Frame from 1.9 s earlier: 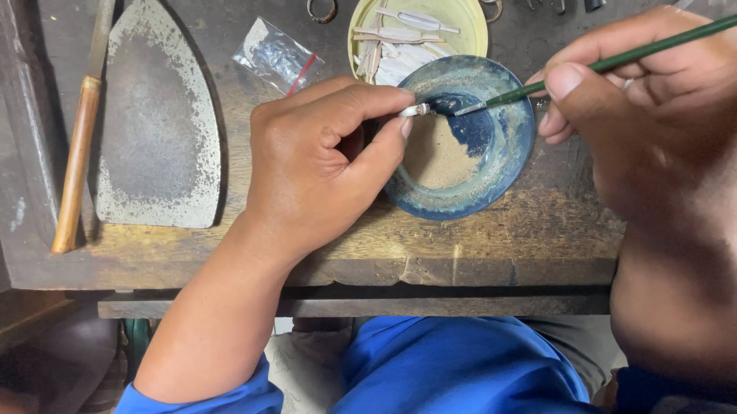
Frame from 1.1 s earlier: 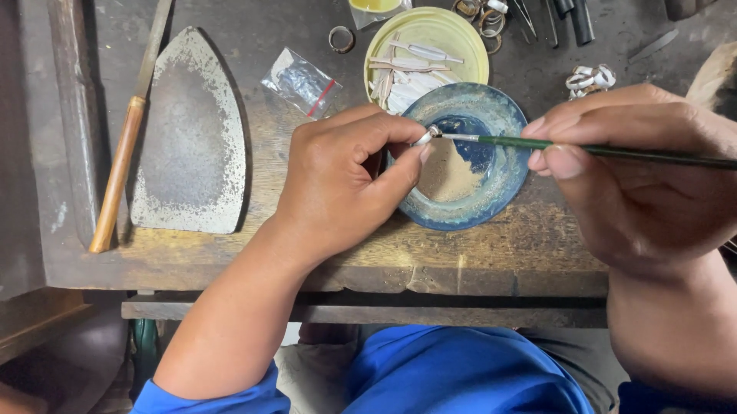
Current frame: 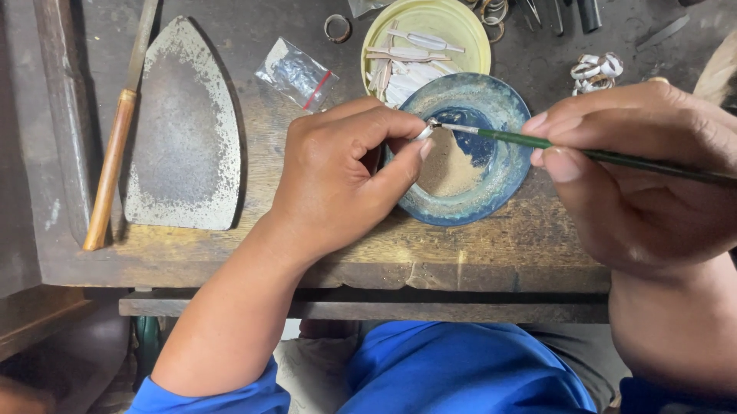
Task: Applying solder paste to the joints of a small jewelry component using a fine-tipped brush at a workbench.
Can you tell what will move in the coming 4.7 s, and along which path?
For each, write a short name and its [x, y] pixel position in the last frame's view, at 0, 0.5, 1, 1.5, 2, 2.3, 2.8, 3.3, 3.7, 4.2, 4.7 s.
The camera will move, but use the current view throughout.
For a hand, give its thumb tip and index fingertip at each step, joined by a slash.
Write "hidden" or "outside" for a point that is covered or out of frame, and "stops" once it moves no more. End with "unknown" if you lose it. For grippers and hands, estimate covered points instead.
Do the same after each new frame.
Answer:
green fine-tipped brush: [590, 153] [591, 165] [609, 121] [629, 168] [610, 83] [598, 88] [596, 89] [601, 115] [597, 156] [587, 155] [585, 160]
left hand: [422, 137]/[422, 145] [419, 137]/[426, 131] [410, 132]/[421, 123] [410, 123]/[416, 111] [410, 129]/[417, 111] [413, 130]/[419, 121] stops
right hand: [555, 140]/[559, 134] [557, 155]/[559, 141] [548, 123]/[563, 155] [730, 219]/[687, 162] [574, 89]/[565, 84] [556, 95]/[549, 98] [559, 97]/[550, 93] [604, 102]/[596, 90] [582, 162]/[591, 134] [571, 159]/[568, 139] [561, 159]/[563, 141]

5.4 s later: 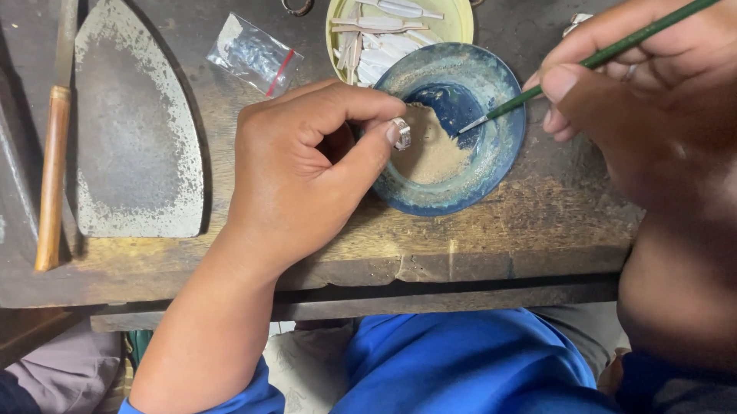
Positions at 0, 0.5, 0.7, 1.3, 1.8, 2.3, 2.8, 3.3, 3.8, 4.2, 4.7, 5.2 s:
small silver ring: [401, 133] [400, 136] [401, 135] [404, 136] [401, 132] [394, 130] [358, 91] [365, 93] [369, 97] [380, 114] [390, 124] [389, 120]
green fine-tipped brush: [597, 60] [611, 91] [608, 139] [604, 156] [627, 102] [594, 71] [582, 39] [574, 41] [574, 43] [598, 112] [587, 136] [584, 136]
left hand: [389, 120]/[401, 115] [393, 125]/[404, 119] [393, 125]/[405, 120] [394, 127]/[406, 122] [396, 123]/[403, 117] [389, 118]/[396, 115] [341, 86]/[346, 71] [348, 89]/[358, 78] [355, 91]/[361, 82] [372, 110]/[381, 101] [382, 117]/[390, 106] [383, 114]/[390, 99]
right hand: [554, 71]/[543, 72] [588, 77]/[576, 86] [601, 129]/[605, 106] [557, 153]/[569, 136] [551, 116]/[546, 130] [518, 93]/[520, 104] [534, 41]/[526, 49] [526, 46]/[515, 50] [522, 42]/[517, 55] [594, 112]/[587, 95] [544, 140]/[577, 111] [565, 138]/[569, 110]

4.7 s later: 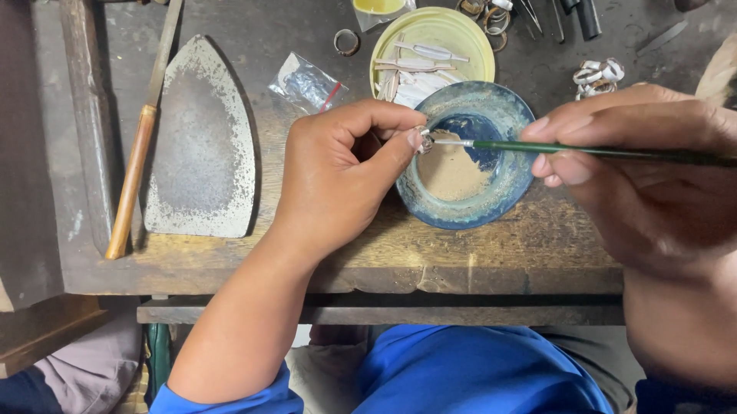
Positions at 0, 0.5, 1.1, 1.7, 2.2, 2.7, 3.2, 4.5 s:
small silver ring: [423, 140] [422, 137] [422, 136] [413, 131] [413, 144] [419, 136] [409, 126] [416, 138]
green fine-tipped brush: [590, 152] [587, 153] [591, 156] [603, 169] [612, 178] [589, 71] [576, 76] [584, 140]
left hand: [416, 134]/[423, 126] [418, 132]/[424, 121] [418, 131]/[425, 119] [408, 124]/[412, 116] [410, 140]/[416, 129] [413, 133]/[417, 124] [401, 122]/[406, 118] [411, 134]/[416, 129]
right hand: [554, 155]/[581, 132] [571, 154]/[575, 132] [563, 149]/[559, 167] unknown

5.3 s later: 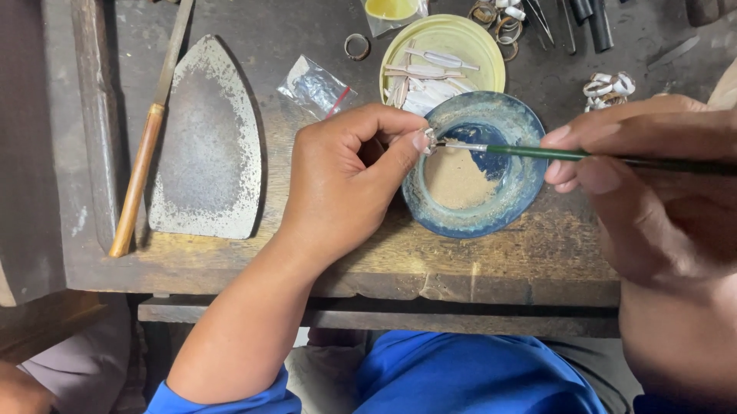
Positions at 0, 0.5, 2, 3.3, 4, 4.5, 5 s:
green fine-tipped brush: [597, 158] [603, 100] [602, 125] [590, 169] [588, 169] [594, 162] [595, 96]
left hand: [423, 138]/[428, 136] [417, 146]/[419, 155] [415, 144]/[424, 151] [422, 151]/[423, 163] [423, 150]/[423, 163] [423, 146]/[428, 155] [428, 146]/[434, 132]
right hand: [586, 157]/[567, 156] [585, 96]/[571, 103] [605, 124]/[591, 109] [573, 168]/[561, 156] [568, 169]/[566, 154] [596, 156]/[568, 155] [569, 89]/[559, 99]

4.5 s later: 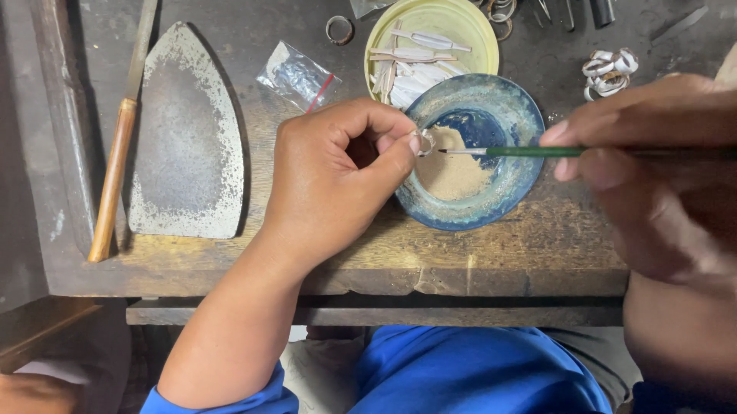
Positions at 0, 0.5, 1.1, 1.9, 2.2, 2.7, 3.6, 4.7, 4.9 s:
small silver ring: [423, 141] [423, 143] [421, 145] [420, 148] [421, 150] [420, 148] [422, 150] [425, 157] [433, 174]
green fine-tipped brush: [597, 152] [597, 78] [609, 96] [590, 157] [588, 157] [585, 165] [586, 176] [613, 126] [527, 159]
left hand: [412, 139]/[417, 147] [417, 138]/[423, 123] [412, 138]/[426, 123] [418, 141]/[429, 126] [415, 142]/[428, 127] [417, 143]/[429, 128] [413, 142]/[425, 131] [418, 151]/[432, 139] [421, 170]/[442, 156]
right hand: [599, 146]/[568, 145] [569, 71]/[557, 83] [609, 84]/[574, 92] [597, 160]/[585, 136] [584, 159]/[570, 145] [589, 161]/[568, 153] [585, 176]/[582, 157] [629, 152]/[581, 134] [499, 153]/[471, 168]

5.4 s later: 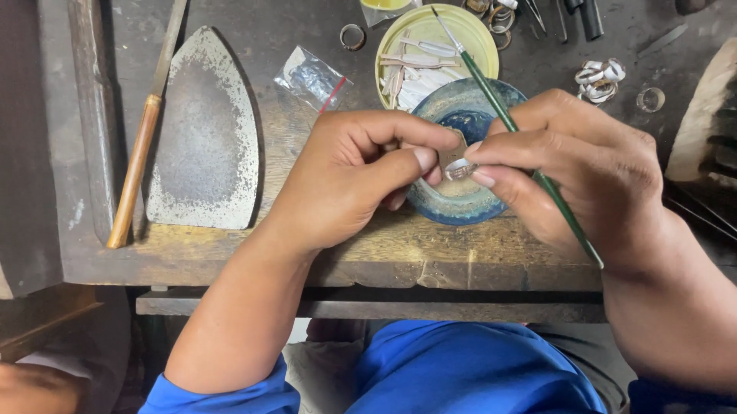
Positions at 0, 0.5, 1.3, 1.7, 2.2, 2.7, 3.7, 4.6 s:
small silver ring: [459, 169] [471, 155] [437, 122] [439, 120] [465, 128] [437, 117] [418, 87] [425, 117]
green fine-tipped brush: [518, 138] [535, 130] [622, 100] [593, 112] [624, 86] [652, 63] [585, 65] [606, 97]
left hand: [430, 155]/[457, 142] [460, 166]/[461, 140] [428, 124]/[429, 122] [431, 125]/[432, 122] [452, 132]/[450, 142] [427, 120]/[431, 123] [404, 90]/[408, 85] [418, 113]/[426, 106]
right hand: [472, 163]/[472, 154] [477, 149]/[484, 144] [630, 93]/[598, 85] [548, 121]/[556, 126] [590, 143]/[592, 148] [719, 53]/[648, 82] [535, 65]/[538, 73] [611, 99]/[615, 71]

